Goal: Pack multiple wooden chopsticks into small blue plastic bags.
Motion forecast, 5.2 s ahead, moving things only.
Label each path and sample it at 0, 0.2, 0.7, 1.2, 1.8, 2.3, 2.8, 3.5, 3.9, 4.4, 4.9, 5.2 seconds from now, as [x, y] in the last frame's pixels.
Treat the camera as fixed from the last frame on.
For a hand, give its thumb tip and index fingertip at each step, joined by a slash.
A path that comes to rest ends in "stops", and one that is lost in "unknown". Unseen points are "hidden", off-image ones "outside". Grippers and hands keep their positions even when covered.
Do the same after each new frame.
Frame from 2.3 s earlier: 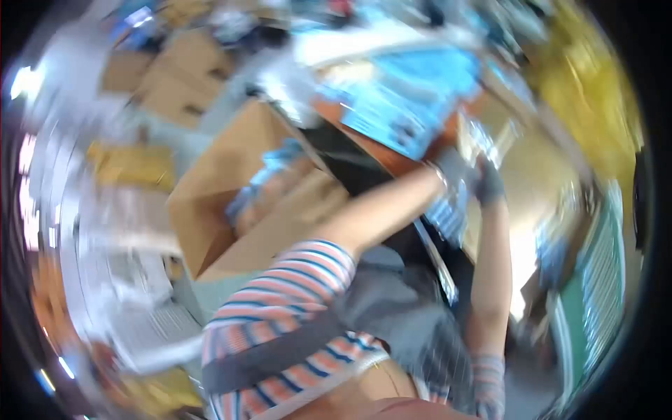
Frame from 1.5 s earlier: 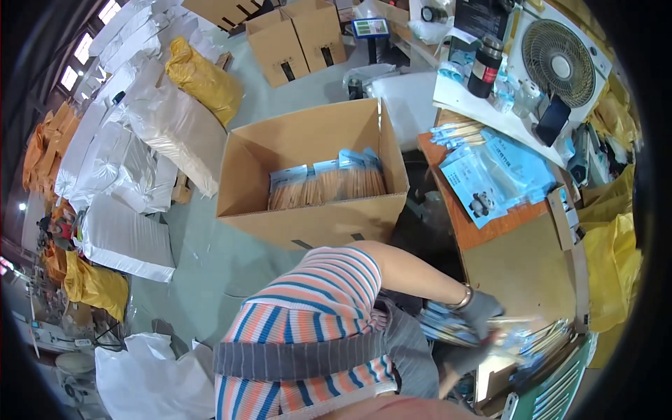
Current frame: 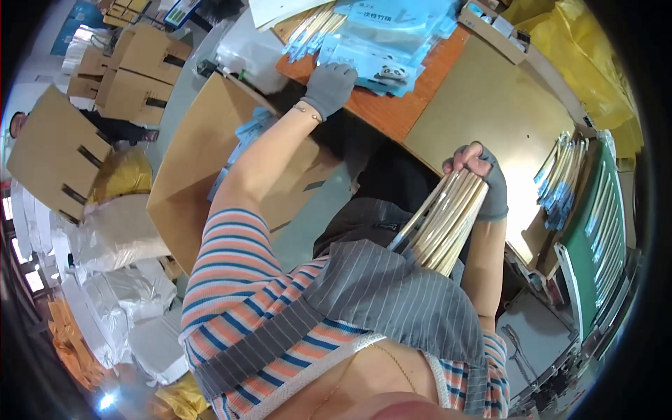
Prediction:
bundle of wrapped chopsticks: [445, 223] [447, 225] [441, 220] [468, 208] [465, 82] [461, 89] stops
blue plastic panda bag: [383, 42] [416, 46] [448, 103] [459, 184] [468, 83] [463, 91] stops
bundle of wrapped chopsticks: [561, 178] [561, 178] [561, 178] [561, 178] [573, 172] [531, 143] [532, 150] [531, 153] [527, 147] [568, 138] [507, 219] [476, 226]
left hand: [364, 87]/[354, 76] [429, 96]/[416, 89] [477, 166]/[473, 153] [477, 213]/[481, 193] [448, 122]/[445, 106] [532, 155]/[520, 124] [518, 143]/[509, 130] [520, 164]/[525, 131] [533, 127]/[516, 116] [564, 163]/[568, 120] [520, 219]/[526, 209] [401, 109]/[400, 98]
right hand: [478, 158]/[470, 164] [483, 164]/[469, 149] [473, 155]/[464, 142] [505, 218]/[512, 215] [550, 126]/[568, 125] [555, 160]/[559, 163] [586, 197]/[593, 189] [589, 216]/[596, 215] [564, 149]/[564, 170] [567, 146]/[566, 130] [542, 183]/[539, 158] [507, 171]/[499, 169]

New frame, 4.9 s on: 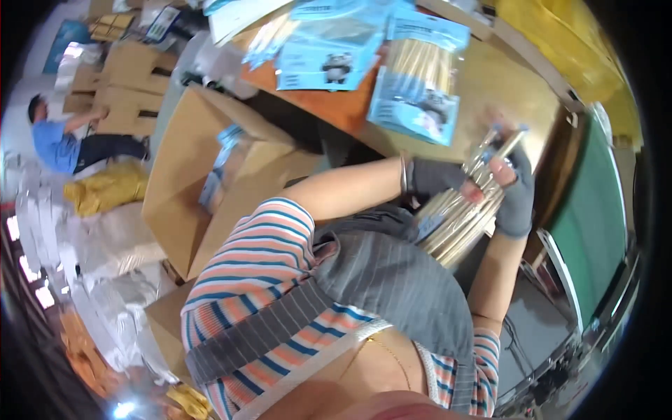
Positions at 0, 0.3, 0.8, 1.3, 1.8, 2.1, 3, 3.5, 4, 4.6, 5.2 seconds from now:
blue plastic panda bag: [419, 78] [419, 78] [419, 78] [419, 78] [419, 78] [419, 78] [419, 78] [425, 115] [211, 169] hidden hidden
bundle of wrapped chopsticks: [467, 202] [433, 212] [442, 194] [448, 204] [432, 229] [465, 222] [403, 61] [432, 97] [199, 169] hidden hidden
blue plastic panda bag: [331, 44] [331, 44] [354, 32] [420, 98] [453, 170] [447, 201] [407, 61] [425, 106] [205, 170] [232, 155] [232, 155]
left hand: [478, 201]/[490, 190] [350, 101]/[349, 91] [385, 49]/[384, 50] [466, 162]/[468, 152] [416, 234]/[420, 229] [473, 221]/[473, 208] [378, 81]/[368, 69] [401, 100]/[413, 106] [192, 177]/[206, 166] [232, 120]/[231, 113] [245, 123]/[229, 98]
right hand: [496, 159]/[495, 131] [455, 151]/[450, 149] [445, 137]/[450, 103] [464, 144]/[465, 128] [434, 240]/[435, 228] [508, 230]/[520, 227] [469, 111]/[466, 104] [460, 115]/[444, 114] [247, 141]/[261, 102] [400, 138]/[418, 117] [397, 141]/[412, 118]

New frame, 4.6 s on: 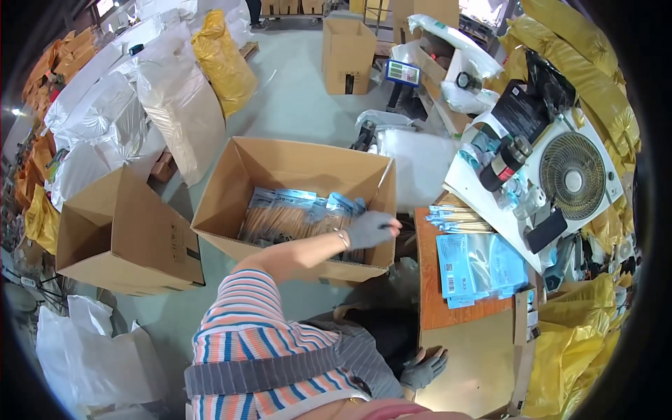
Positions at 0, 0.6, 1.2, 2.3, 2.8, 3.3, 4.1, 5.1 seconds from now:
bundle of wrapped chopsticks: hidden hidden outside outside outside [494, 402] [485, 385] [482, 377]
left hand: [393, 232]/[396, 225] [418, 266]/[426, 236] [422, 333]/[427, 329] [420, 373]/[421, 373] [449, 365]/[454, 360] [469, 365]/[481, 351] stops
right hand: [426, 350]/[447, 350] [423, 349]/[443, 347] [421, 350]/[442, 348] [417, 357]/[435, 352] [484, 392]/[500, 406] [475, 388]/[475, 391] [410, 398]/[426, 411] [410, 401]/[428, 418]

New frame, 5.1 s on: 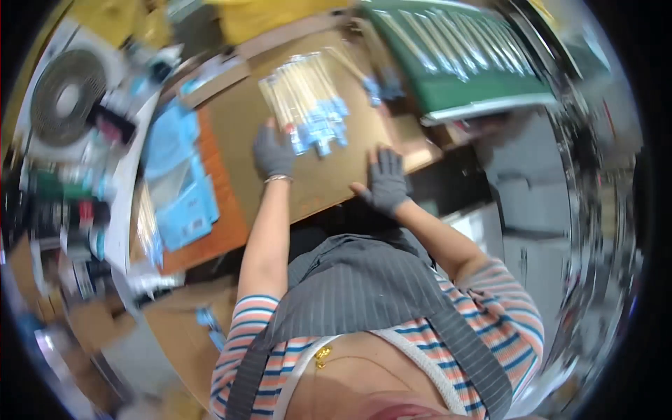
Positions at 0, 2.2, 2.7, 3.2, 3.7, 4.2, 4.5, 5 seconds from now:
left hand: [290, 127]/[273, 121] [320, 96]/[302, 88] [450, 75]/[437, 68] [458, 77]/[444, 69] unknown
right hand: [355, 186]/[375, 149] [631, 237]/[629, 232] [620, 211]/[618, 217] unknown

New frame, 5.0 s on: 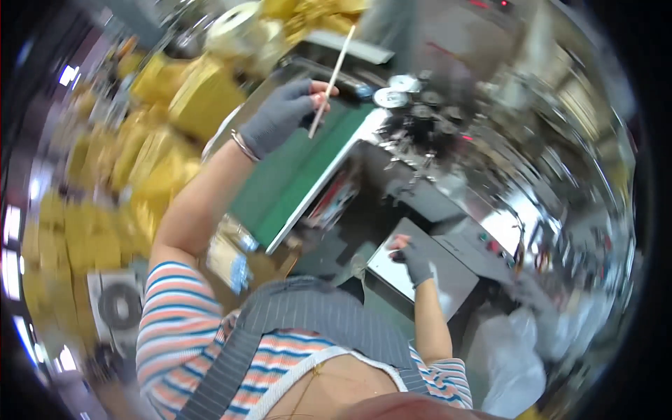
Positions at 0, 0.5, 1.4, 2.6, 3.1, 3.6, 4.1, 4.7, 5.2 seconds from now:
bundle of wrapped chopsticks: [229, 265] [229, 265] [230, 272] [266, 317] [262, 312] [270, 304] [286, 298] [222, 291] [198, 292]
single wooden chopstick: [332, 82] [165, 239] hidden hidden hidden hidden hidden hidden hidden
blue plastic barcode bag: hidden [203, 315] [203, 315] [203, 315] [207, 313] [226, 291] [233, 300] [223, 290] [199, 292]
left hand: [322, 97]/[334, 92] [165, 249]/[172, 246] [219, 268]/[221, 265] [223, 342]/[222, 342] [210, 333]/[210, 334] [242, 297]/[244, 297] [249, 315]/[246, 315] [188, 315]/[190, 313] [183, 316]/[181, 313]
right hand: [399, 240]/[395, 237] [246, 269]/[249, 268] [219, 268]/[220, 266] [231, 311]/[238, 312] [229, 305]/[235, 307] [237, 304]/[235, 299] [250, 287]/[249, 289] [197, 297]/[196, 294] [184, 280]/[183, 279]

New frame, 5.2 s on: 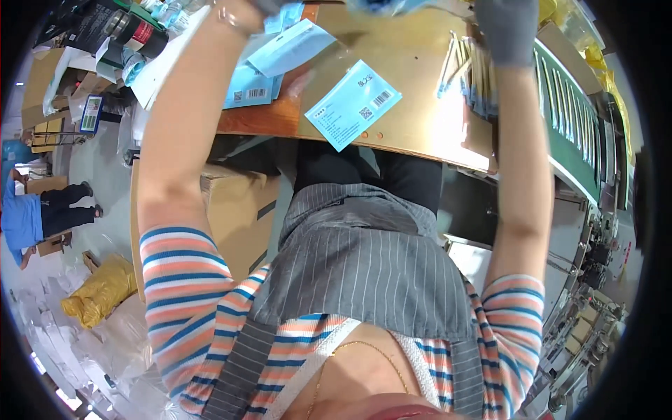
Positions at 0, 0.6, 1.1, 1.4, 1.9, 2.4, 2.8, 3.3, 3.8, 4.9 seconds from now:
bundle of wrapped chopsticks: [383, 5] [372, 45] [360, 41] [356, 34] [350, 30] stops
blue plastic barcode bag: [378, 6] [375, 58] [362, 53] [355, 48] stops
blue plastic barcode bag: [326, 82] [326, 82] [301, 78] [255, 39] [310, 29] [318, 35] [347, 28] hidden hidden hidden
bundle of wrapped chopsticks: [470, 73] [470, 73] [470, 73] [470, 73] [470, 73] [470, 73] [455, 78] [440, 68] stops
left hand: outside [301, 79]/[296, 85] [308, 78]/[310, 83] [215, 31]/[223, 32] [275, 10]/[284, 12] [282, 25]/[278, 26] [414, 58]/[398, 38] [405, 58]/[391, 43] [408, 55]/[397, 39] [409, 57]/[399, 42]
right hand: outside [375, 105]/[391, 78] [367, 110]/[384, 83] [339, 110]/[345, 83] [389, 110]/[389, 105] [407, 93]/[410, 86] [475, 84]/[489, 83] [423, 149]/[454, 134] [416, 151]/[449, 132] unknown

